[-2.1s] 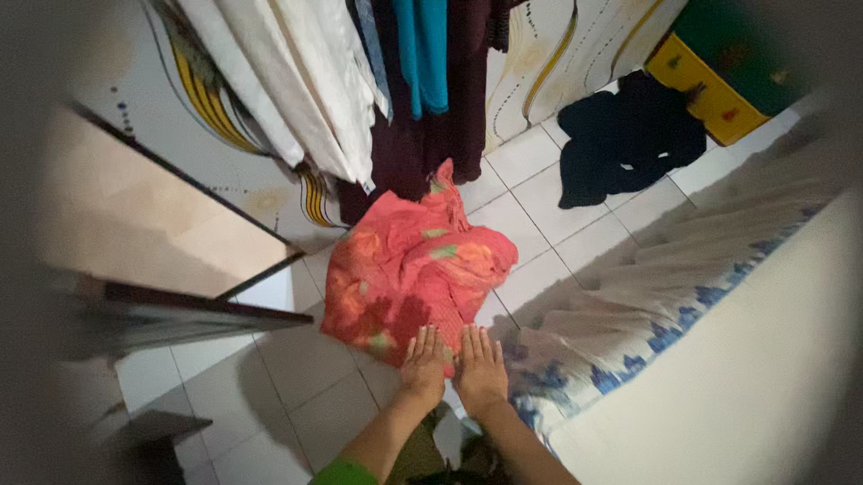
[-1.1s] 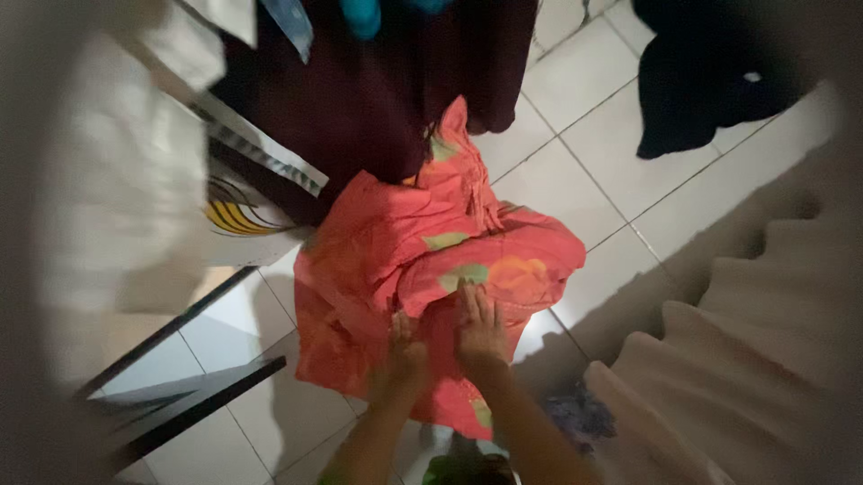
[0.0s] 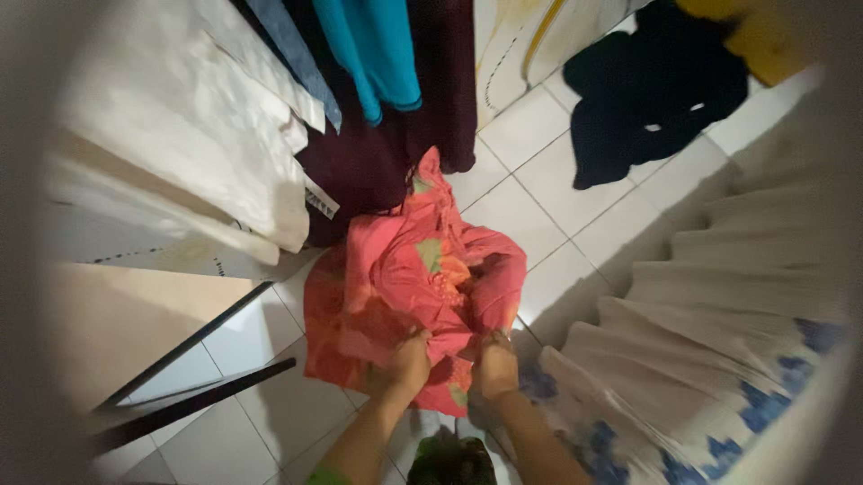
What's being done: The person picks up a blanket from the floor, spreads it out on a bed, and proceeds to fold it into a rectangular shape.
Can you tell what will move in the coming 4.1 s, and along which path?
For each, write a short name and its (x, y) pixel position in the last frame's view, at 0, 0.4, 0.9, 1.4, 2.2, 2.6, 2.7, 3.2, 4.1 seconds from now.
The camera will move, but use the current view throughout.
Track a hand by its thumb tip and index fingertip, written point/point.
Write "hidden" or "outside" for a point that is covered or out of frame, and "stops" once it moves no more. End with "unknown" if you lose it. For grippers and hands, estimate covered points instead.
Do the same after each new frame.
pink floral blanket: (415, 290) (377, 329) (371, 390) (356, 410) outside (378, 437) (372, 423) (387, 382) (496, 239)
left hand: (421, 343)/(427, 329) (422, 352)/(425, 339) (447, 382)/(450, 371) (445, 477)/(439, 468) outside outside outside (526, 383)/(527, 389) (689, 246)/(743, 200)
right hand: (484, 358)/(483, 347) (485, 367)/(482, 352) (490, 445)/(486, 428) outside outside outside outside (523, 442)/(574, 414) (802, 259)/(791, 258)

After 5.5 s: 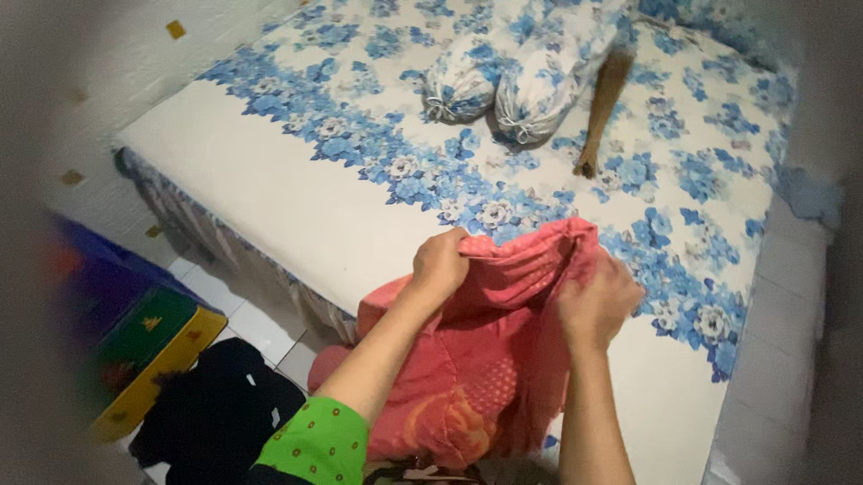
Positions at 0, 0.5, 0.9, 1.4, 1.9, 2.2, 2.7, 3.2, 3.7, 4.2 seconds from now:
pink floral blanket: (472, 350) (463, 341) (441, 338) (453, 325) (453, 326) (460, 331) (472, 341) (461, 300) (528, 253) (552, 284)
left hand: (458, 252)/(466, 241) (468, 241)/(469, 226) (421, 290)/(430, 248) (436, 232)/(460, 212) (500, 240)/(517, 206) (496, 257)/(504, 227) (395, 325)/(399, 322) (379, 172)/(380, 148) (498, 114)/(511, 92) (500, 173)/(500, 163)
right hand: (574, 277)/(593, 257) (481, 261)/(494, 241) (490, 238)/(507, 236) (539, 247)/(562, 247) (498, 254)/(542, 212) (529, 272)/(546, 239) (591, 280)/(602, 256) (655, 315)/(682, 281) (769, 309)/(809, 289) (725, 335)/(751, 329)

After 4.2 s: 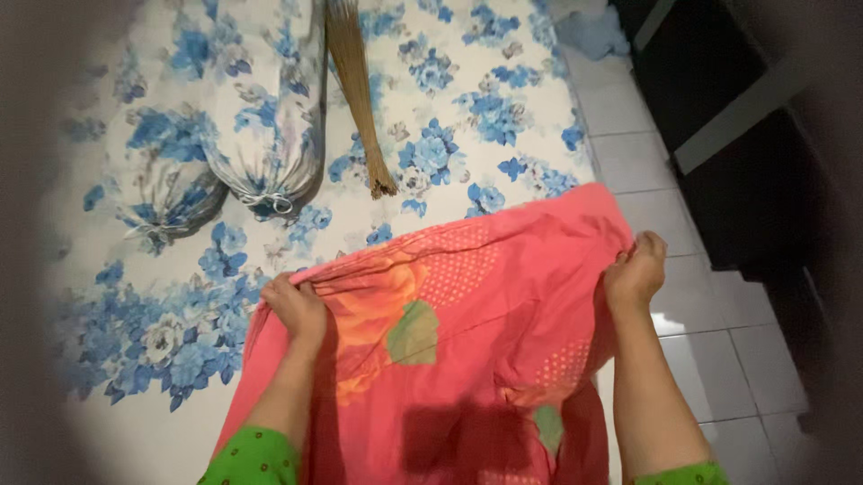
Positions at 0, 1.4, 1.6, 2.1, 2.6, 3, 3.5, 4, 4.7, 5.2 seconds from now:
pink floral blanket: (452, 357) (437, 436) (437, 436) (437, 436) (435, 477) (456, 473) (443, 461) outside (388, 484) outside
left hand: (300, 284)/(290, 276) (368, 410)/(348, 378) (356, 444)/(334, 411) outside outside outside outside outside outside outside
right hand: (623, 254)/(639, 233) (412, 388)/(418, 358) (385, 422)/(389, 388) outside/(344, 470) outside outside outside outside/(301, 477) outside (214, 470)/(207, 462)

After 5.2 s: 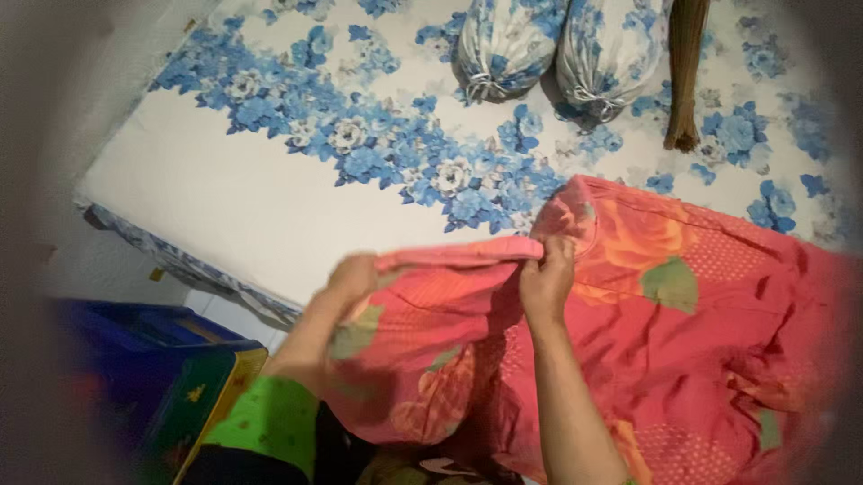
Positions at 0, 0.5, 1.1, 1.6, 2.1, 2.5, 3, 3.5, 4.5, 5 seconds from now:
pink floral blanket: (587, 344) (547, 322) (541, 333) (546, 324) (533, 254) (532, 271) (547, 296) (552, 319) (434, 307) (370, 318)
left hand: (392, 277)/(375, 274) (395, 177)/(377, 151) (405, 256)/(417, 245) (353, 277)/(359, 279) (300, 129)/(303, 119) (396, 269)/(385, 248) (391, 321)/(369, 316) (424, 389)/(431, 380) (331, 347)/(331, 340) (162, 344)/(156, 354)
right hand: (533, 252)/(532, 242) (488, 231)/(510, 207) (435, 268)/(430, 246) (459, 241)/(457, 228) (439, 159)/(448, 138) (430, 238)/(438, 200) (410, 302)/(411, 281) (405, 331)/(408, 317) (285, 219)/(281, 200) (257, 191)/(262, 167)

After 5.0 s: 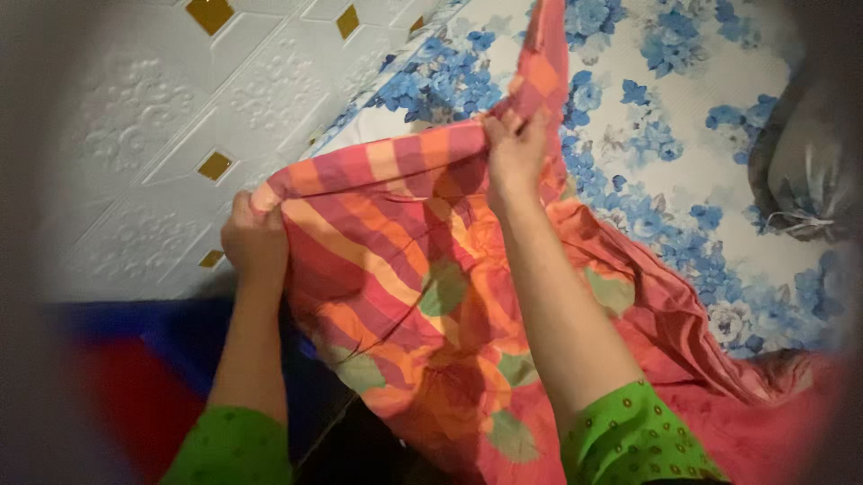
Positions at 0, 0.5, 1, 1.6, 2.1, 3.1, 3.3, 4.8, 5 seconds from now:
pink floral blanket: (519, 330) (582, 397) outside outside outside outside stops
left hand: (274, 202)/(259, 206) (435, 308)/(432, 300) (532, 327)/(510, 321) (618, 359)/(631, 348) (664, 465)/(673, 421) outside/(603, 461) outside/(609, 464) (561, 476)/(556, 442) (560, 477)/(554, 443)
right hand: (487, 122)/(511, 101) (548, 182)/(552, 177) (594, 329)/(593, 331) (620, 450)/(621, 430) outside outside outside (570, 484)/(577, 457) outside/(579, 457)

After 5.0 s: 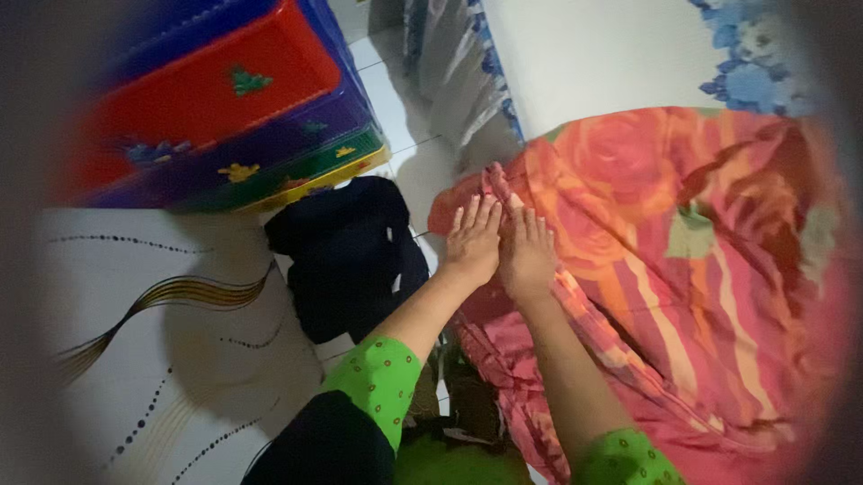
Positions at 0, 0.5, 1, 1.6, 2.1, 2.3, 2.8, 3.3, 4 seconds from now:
pink floral blanket: (667, 303) (625, 274) (607, 259) (562, 233) (522, 231) (500, 235) (507, 238) (497, 274) (702, 393)
left hand: (497, 238)/(496, 202) (480, 212)/(474, 182) (463, 210)/(467, 204) (361, 246)/(357, 252) (393, 253)/(389, 239) (423, 233)/(438, 214) (408, 232)/(413, 208) (342, 280)/(333, 255) (545, 366)/(538, 323)
right hand: (504, 239)/(517, 206) (476, 280)/(478, 270) (486, 223)/(488, 164) (489, 207)/(489, 195) (465, 237)/(471, 223) (447, 250)/(453, 246) (412, 281)/(419, 259) (453, 345)/(457, 321) (629, 323)/(643, 274)

